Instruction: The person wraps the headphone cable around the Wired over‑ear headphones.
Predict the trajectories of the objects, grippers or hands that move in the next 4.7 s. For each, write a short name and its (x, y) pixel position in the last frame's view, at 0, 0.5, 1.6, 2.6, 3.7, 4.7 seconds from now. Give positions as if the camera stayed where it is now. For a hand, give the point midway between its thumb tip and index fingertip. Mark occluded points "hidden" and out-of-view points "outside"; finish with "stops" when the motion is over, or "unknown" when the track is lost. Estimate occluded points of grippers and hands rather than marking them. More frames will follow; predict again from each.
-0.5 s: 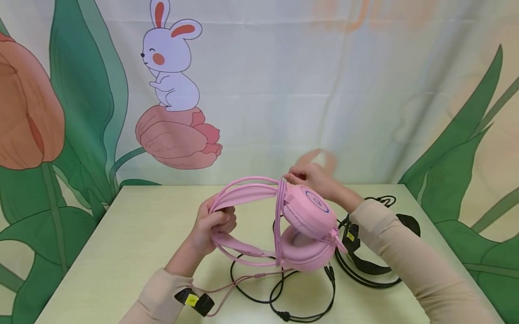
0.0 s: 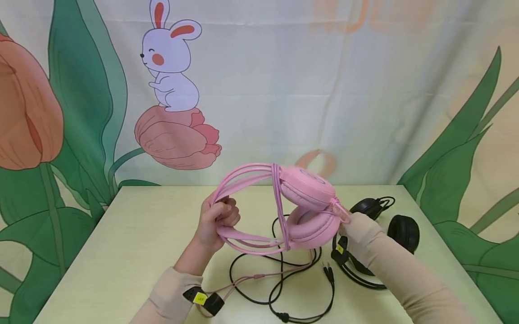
pink over-ear headphones with cable: (282, 207) (282, 199) (252, 186) (233, 180) (233, 182) (245, 199)
left hand: (223, 206) (223, 201) (206, 192) (195, 186) (195, 187) (212, 193)

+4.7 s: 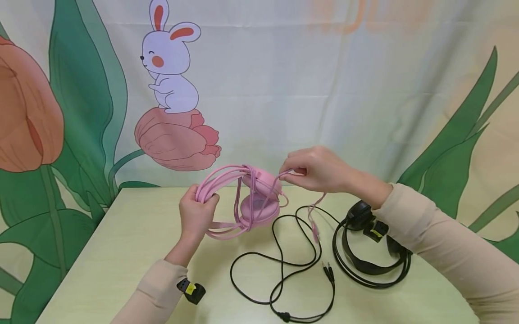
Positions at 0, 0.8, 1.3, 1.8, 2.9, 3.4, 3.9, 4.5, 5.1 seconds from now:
pink over-ear headphones with cable: (245, 200) (257, 211) (264, 217) (272, 225) (278, 217) (277, 200) (265, 184) (252, 181) (240, 182)
left hand: (212, 193) (222, 199) (224, 206) (226, 210) (217, 209) (214, 199) (209, 192) (203, 190) (197, 189)
right hand: (275, 177) (284, 164) (289, 160) (285, 161) (268, 177) unknown

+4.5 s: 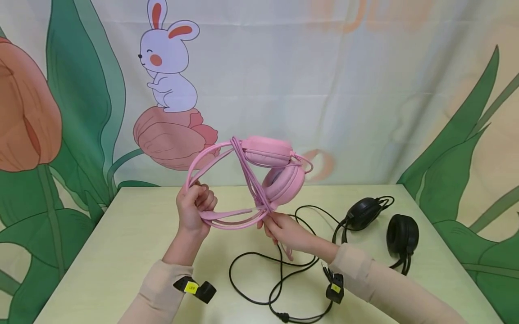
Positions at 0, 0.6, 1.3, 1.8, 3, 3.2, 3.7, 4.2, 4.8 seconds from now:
pink over-ear headphones with cable: (251, 181) (239, 182) (248, 195) (252, 202) (255, 208) (255, 207) stops
left hand: (202, 190) (195, 189) (209, 195) (215, 200) (218, 207) stops
right hand: (255, 217) (265, 224) (270, 213) (268, 209) (260, 208) (260, 207) (265, 206) (266, 199) (264, 203)

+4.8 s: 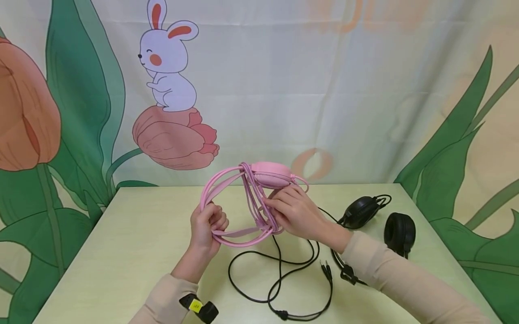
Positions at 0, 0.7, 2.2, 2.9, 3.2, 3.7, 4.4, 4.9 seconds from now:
pink over-ear headphones with cable: (253, 202) (252, 200) (237, 208) (231, 208) (229, 206) (230, 205) (227, 206) (226, 207)
left hand: (216, 206) (213, 206) (204, 202) (191, 201) (185, 210) (184, 219) (191, 221) (198, 221)
right hand: (262, 201) (260, 207) (244, 220) (234, 219) (233, 216) (230, 214) (228, 211) (224, 209)

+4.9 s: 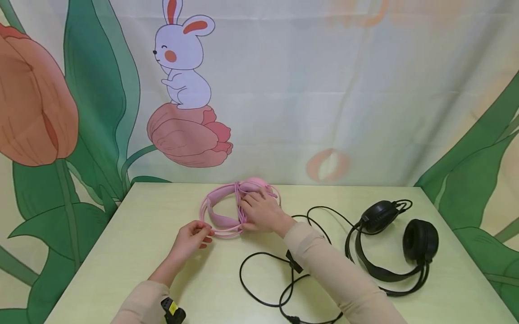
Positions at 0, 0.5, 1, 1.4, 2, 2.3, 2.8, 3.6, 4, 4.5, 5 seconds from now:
left hand: (210, 220) (214, 222) (231, 227) (237, 228) (240, 231) (243, 233) (249, 235) (265, 241) (279, 247) (293, 253) (298, 256)
right hand: (236, 208) (240, 208) (249, 210) (266, 210) (294, 215) (308, 219) (341, 221) (391, 216) (395, 217) (398, 219) (400, 219)

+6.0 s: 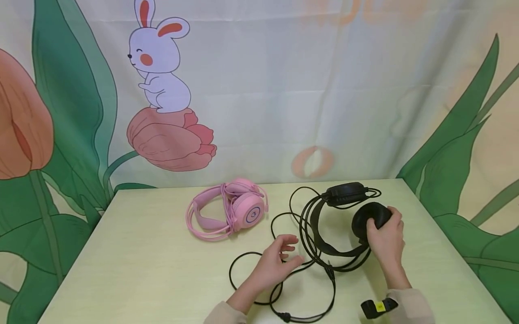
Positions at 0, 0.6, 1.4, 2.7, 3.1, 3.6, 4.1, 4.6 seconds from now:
black over-ear headphones with cable: (346, 224) (327, 222) (310, 222) (291, 219) (282, 221) (273, 218) (266, 219) (265, 220)
left hand: (290, 237) (286, 226) (276, 221) (250, 223) (243, 224) (233, 225) (226, 225) (225, 226)
right hand: (363, 207) (346, 205) (328, 207) (311, 210) (304, 211) (299, 211) (298, 214) (300, 216)

